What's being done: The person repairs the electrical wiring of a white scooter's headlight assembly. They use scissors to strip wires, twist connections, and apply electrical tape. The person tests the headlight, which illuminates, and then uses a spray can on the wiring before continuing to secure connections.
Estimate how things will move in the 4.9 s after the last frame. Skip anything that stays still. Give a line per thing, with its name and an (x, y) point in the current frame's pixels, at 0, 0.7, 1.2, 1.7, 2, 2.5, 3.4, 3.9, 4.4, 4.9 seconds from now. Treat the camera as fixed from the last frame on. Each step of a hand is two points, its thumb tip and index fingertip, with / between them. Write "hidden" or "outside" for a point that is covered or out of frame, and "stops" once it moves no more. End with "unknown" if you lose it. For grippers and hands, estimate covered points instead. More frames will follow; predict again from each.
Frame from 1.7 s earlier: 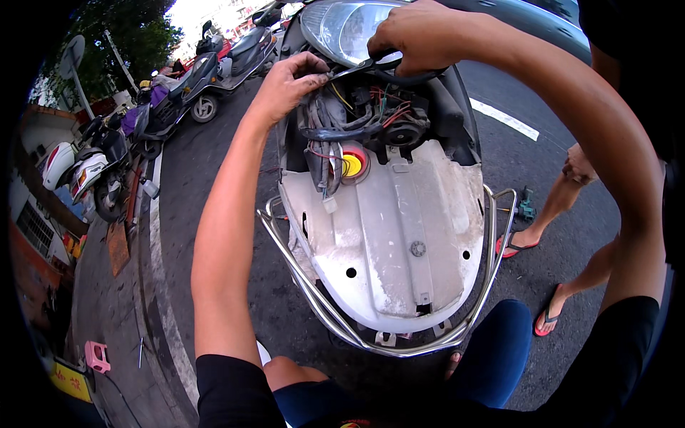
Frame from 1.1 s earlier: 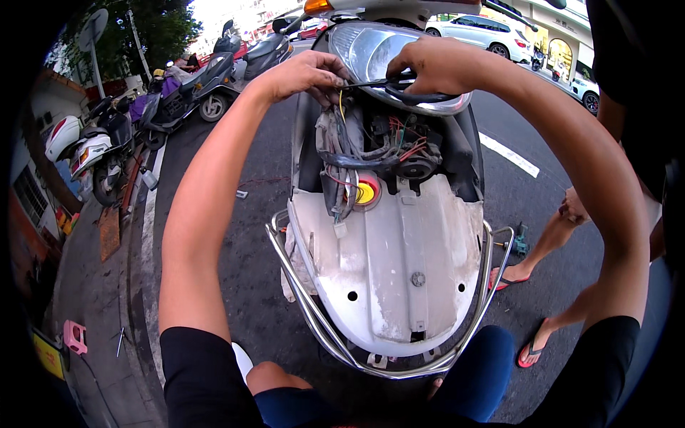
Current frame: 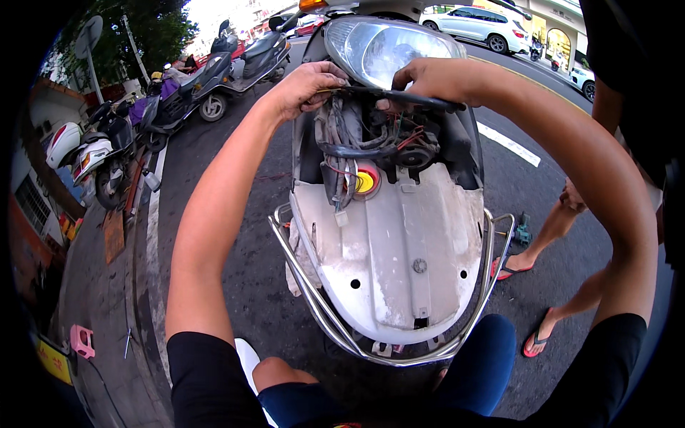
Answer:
black-handled scissors: (391, 95) (385, 98) (418, 260) (409, 252) stops
short yellow wire: (331, 93) hidden hidden hidden hidden hidden (330, 90) (329, 92) (325, 165) (322, 273)
left hand: (344, 80)/(343, 81) (341, 81)/(342, 80) (350, 85)/(350, 79) (349, 97)/(349, 83) (344, 97)/(347, 83) (349, 97)/(352, 85) (352, 100)/(351, 79) (352, 102)/(351, 82) (275, 87)/(276, 78) (270, 234)/(305, 179)
right hand: (380, 114)/(401, 92) (371, 112)/(399, 115) (448, 265)/(421, 241) (408, 185)/(406, 169) (360, 105)/(368, 94) (360, 93)/(366, 81) (370, 97)/(356, 80) (369, 97)/(358, 82) (390, 103)/(389, 81) (343, 277)/(328, 264)

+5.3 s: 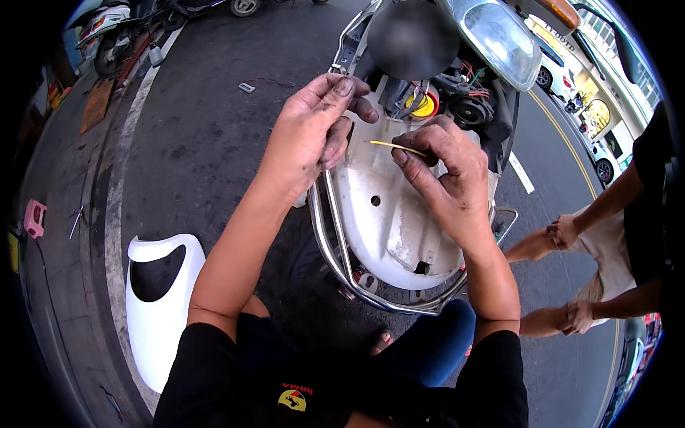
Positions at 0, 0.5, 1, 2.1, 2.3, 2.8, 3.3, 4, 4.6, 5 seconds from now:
short yellow wire: (398, 147) (408, 153) (458, 148) (436, 151) (434, 162) (438, 158) (484, 71) (473, 49) (463, 43) (462, 40)
left hand: (343, 79)/(367, 92) (370, 148)/(368, 140) (362, 127)/(367, 119) (411, 153)/(408, 144) (402, 159)/(396, 153) (402, 146)/(399, 139) (433, 52)/(448, 29) (435, 42)/(435, 30) (439, 39)/(442, 19) (440, 40)/(441, 22)
right hand: (404, 159)/(409, 148) (389, 160)/(399, 148) (443, 148)/(447, 149) (436, 160)/(444, 148) (430, 172)/(439, 156) (437, 159)/(451, 152) (496, 77)/(486, 79) (469, 47)/(473, 46) (459, 45)/(468, 45) (463, 45)/(471, 45)

